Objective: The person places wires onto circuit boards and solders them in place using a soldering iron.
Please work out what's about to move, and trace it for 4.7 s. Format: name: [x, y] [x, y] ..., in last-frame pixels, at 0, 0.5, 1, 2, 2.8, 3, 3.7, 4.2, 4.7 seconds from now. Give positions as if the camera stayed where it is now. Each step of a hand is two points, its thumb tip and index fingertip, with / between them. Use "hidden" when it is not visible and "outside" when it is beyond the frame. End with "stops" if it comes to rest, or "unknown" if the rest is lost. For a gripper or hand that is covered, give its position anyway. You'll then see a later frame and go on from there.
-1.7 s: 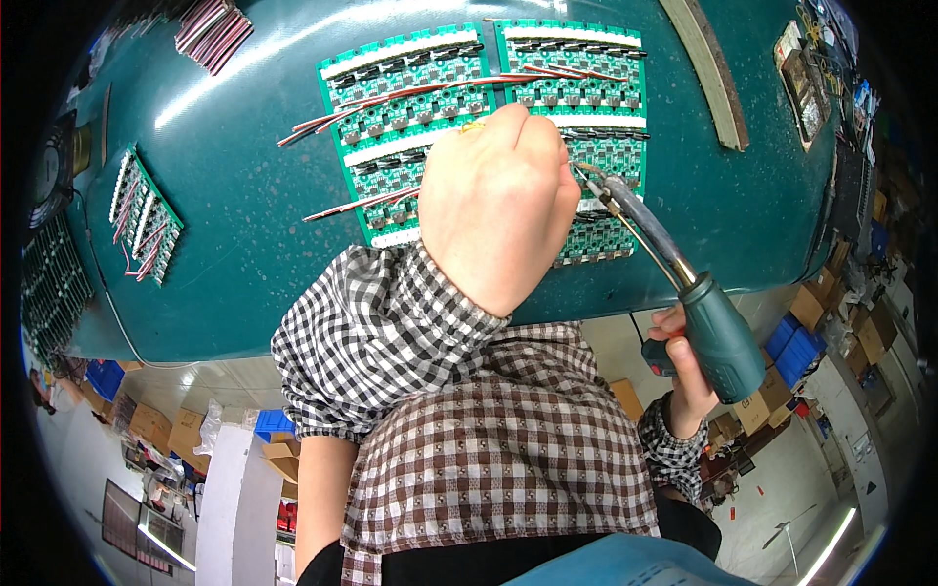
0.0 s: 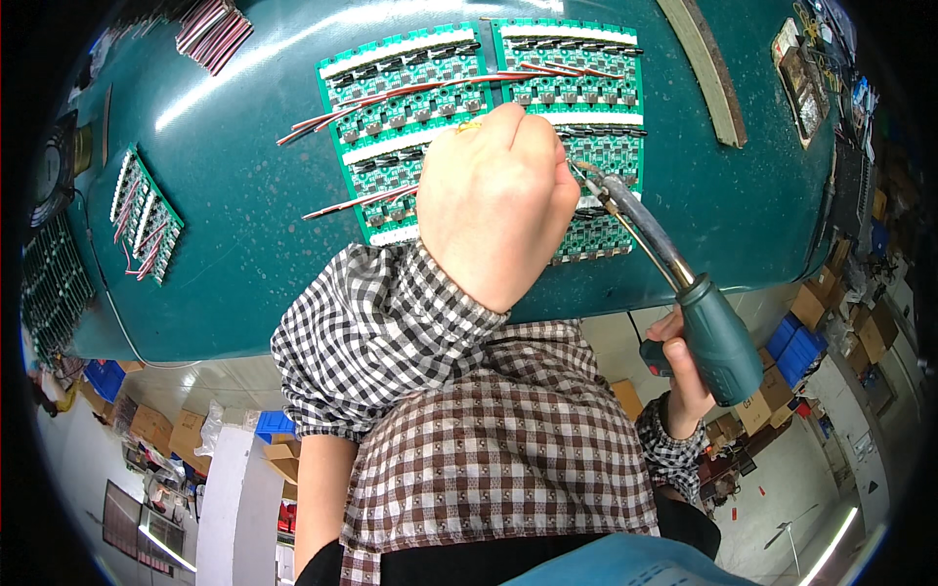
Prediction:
green soldering gun: [701, 302] [699, 301] [705, 304] [731, 181] [726, 179] [727, 169] [785, 252] [748, 279] [739, 293]
short red, white and black wire: hidden hidden hidden hidden outside outside [458, 79] [494, 179] [513, 176]
right hand: [671, 341]/[685, 292] [667, 340]/[683, 291] [672, 343]/[686, 295] [724, 200]/[697, 174] [723, 202]/[690, 179] [727, 188]/[692, 169] [774, 278]/[758, 242] [734, 315]/[721, 269] [723, 332]/[715, 281]

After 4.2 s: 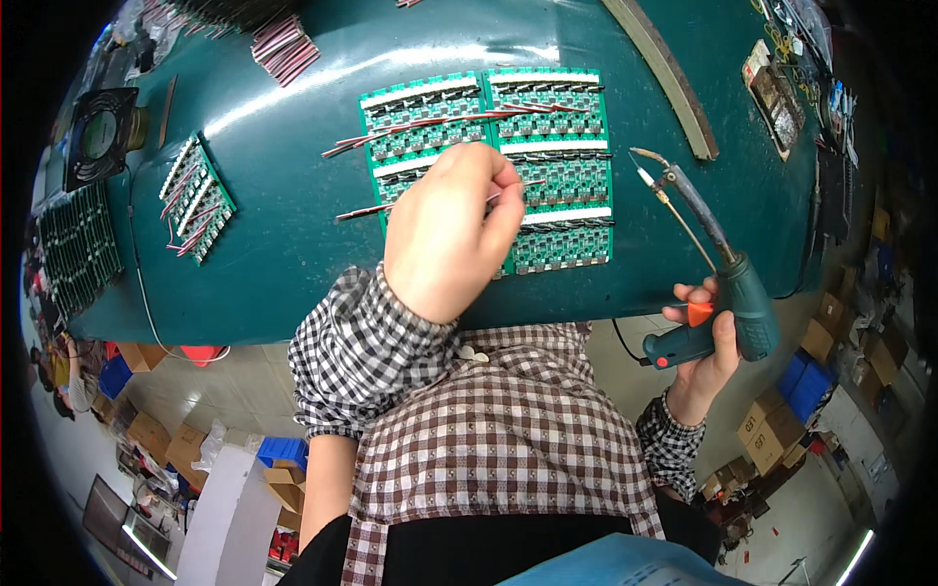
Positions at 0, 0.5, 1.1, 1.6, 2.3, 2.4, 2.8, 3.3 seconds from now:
green soldering gun: [736, 278] [729, 292] [721, 294] [718, 297] [692, 298] [691, 297] [686, 297] [684, 300]
short red, white and black wire: [506, 192] [521, 192] [518, 184] [539, 190] hidden hidden hidden hidden
left hand: [512, 195]/[503, 185] [526, 192]/[519, 184] [531, 183]/[525, 173] [539, 186]/[535, 181] stops
right hand: [726, 311]/[711, 274] [716, 328]/[707, 285] [705, 333]/[697, 292] [698, 337]/[693, 297] [670, 341]/[669, 302] [669, 340]/[669, 302] [664, 337]/[667, 298] [661, 337]/[665, 303]

